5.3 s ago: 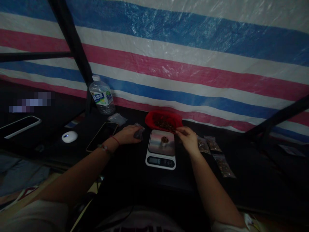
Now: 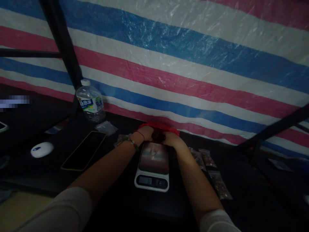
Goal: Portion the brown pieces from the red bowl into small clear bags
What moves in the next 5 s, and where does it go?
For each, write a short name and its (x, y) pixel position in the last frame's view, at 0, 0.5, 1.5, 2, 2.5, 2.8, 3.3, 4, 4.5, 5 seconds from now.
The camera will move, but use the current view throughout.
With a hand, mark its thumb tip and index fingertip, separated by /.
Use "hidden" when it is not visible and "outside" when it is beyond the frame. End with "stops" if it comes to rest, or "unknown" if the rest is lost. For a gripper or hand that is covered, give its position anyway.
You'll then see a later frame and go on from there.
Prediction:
small clear measuring cup: (157, 136) (156, 134) (153, 133) (154, 133) (155, 134) (155, 134) (155, 132) (154, 131) (153, 128) (153, 128)
right hand: (162, 143)/(161, 139) (158, 140)/(156, 134) (159, 138)/(156, 137) (161, 131)/(158, 128) (157, 133)/(155, 131) (159, 131)/(156, 128) (161, 131)/(153, 125) (159, 132)/(154, 130) (158, 134)/(154, 132) (157, 137)/(153, 136)

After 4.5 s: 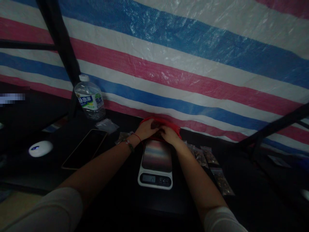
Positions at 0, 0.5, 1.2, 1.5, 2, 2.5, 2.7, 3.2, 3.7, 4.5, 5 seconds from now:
left hand: (158, 129)/(157, 123) (157, 129)/(154, 124) (157, 133)/(158, 128) (157, 132)/(157, 128) (159, 133)/(160, 130) (160, 134)/(161, 133) (160, 134)/(161, 131) (161, 136)/(162, 132) (159, 132)/(158, 128) stops
right hand: (160, 132)/(156, 130) (159, 135)/(155, 134) (160, 136)/(157, 137) (162, 134)/(158, 132) (159, 130)/(155, 127) (159, 128)/(158, 128) (159, 125)/(158, 126) (161, 126)/(158, 127) (164, 133)/(162, 133) (160, 137)/(156, 135) (161, 136)/(158, 135)

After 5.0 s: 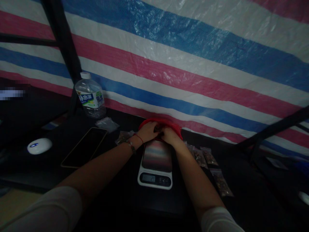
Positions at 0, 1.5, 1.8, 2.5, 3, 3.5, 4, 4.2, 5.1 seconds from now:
right hand: (162, 136)/(158, 135) (166, 127)/(159, 126) (161, 128)/(158, 128) (160, 134)/(157, 133) (163, 133)/(158, 133) (160, 127)/(157, 126) (161, 129)/(157, 128) stops

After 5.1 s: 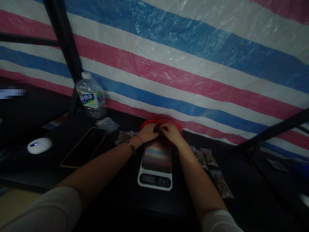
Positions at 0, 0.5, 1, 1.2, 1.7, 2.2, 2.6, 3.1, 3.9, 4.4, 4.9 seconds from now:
small clear measuring cup: (156, 130) (156, 128) (156, 127) (156, 127) (157, 130) (157, 130) (157, 129) (157, 129) (159, 129) (161, 138) (156, 152)
left hand: (159, 132)/(159, 130) (156, 131)/(157, 127) (156, 130)/(157, 126) (156, 130)/(156, 126) (159, 133)/(160, 129) (158, 132)/(160, 130) (157, 133)/(160, 129) (157, 133)/(160, 129) (159, 133)/(163, 127) (161, 143)/(166, 135) (157, 157)/(161, 144)
right hand: (162, 129)/(158, 129) (166, 129)/(161, 128) (160, 136)/(156, 137) (162, 134)/(158, 134) (160, 128)/(157, 127) (162, 129)/(158, 128) (163, 129)/(158, 127) (163, 129)/(158, 128) (165, 127)/(161, 126) (167, 136)/(162, 135) (174, 143)/(169, 141)

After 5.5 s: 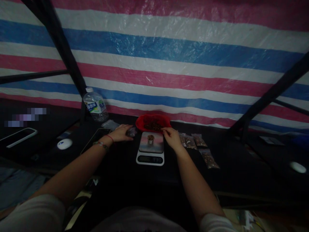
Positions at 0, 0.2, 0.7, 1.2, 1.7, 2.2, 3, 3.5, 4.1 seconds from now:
small clear measuring cup: (151, 140) (151, 140) (151, 140) (151, 140) (151, 139) (153, 139) (146, 126) (142, 125) (153, 128)
small clear zip bag: (131, 131) (131, 132) (130, 124) (133, 127) (137, 130) (137, 127) (142, 130) (141, 129) (139, 127)
left hand: (132, 139)/(134, 127) (132, 137)/(134, 129) (131, 119)/(131, 116) unknown
right hand: (164, 130)/(160, 130) (164, 131)/(160, 130) (161, 133)/(157, 132) (157, 135)/(155, 132) (152, 141)/(152, 130) (151, 142)/(152, 135) (144, 129)/(143, 122) (143, 127)/(138, 121) (152, 132)/(149, 123)

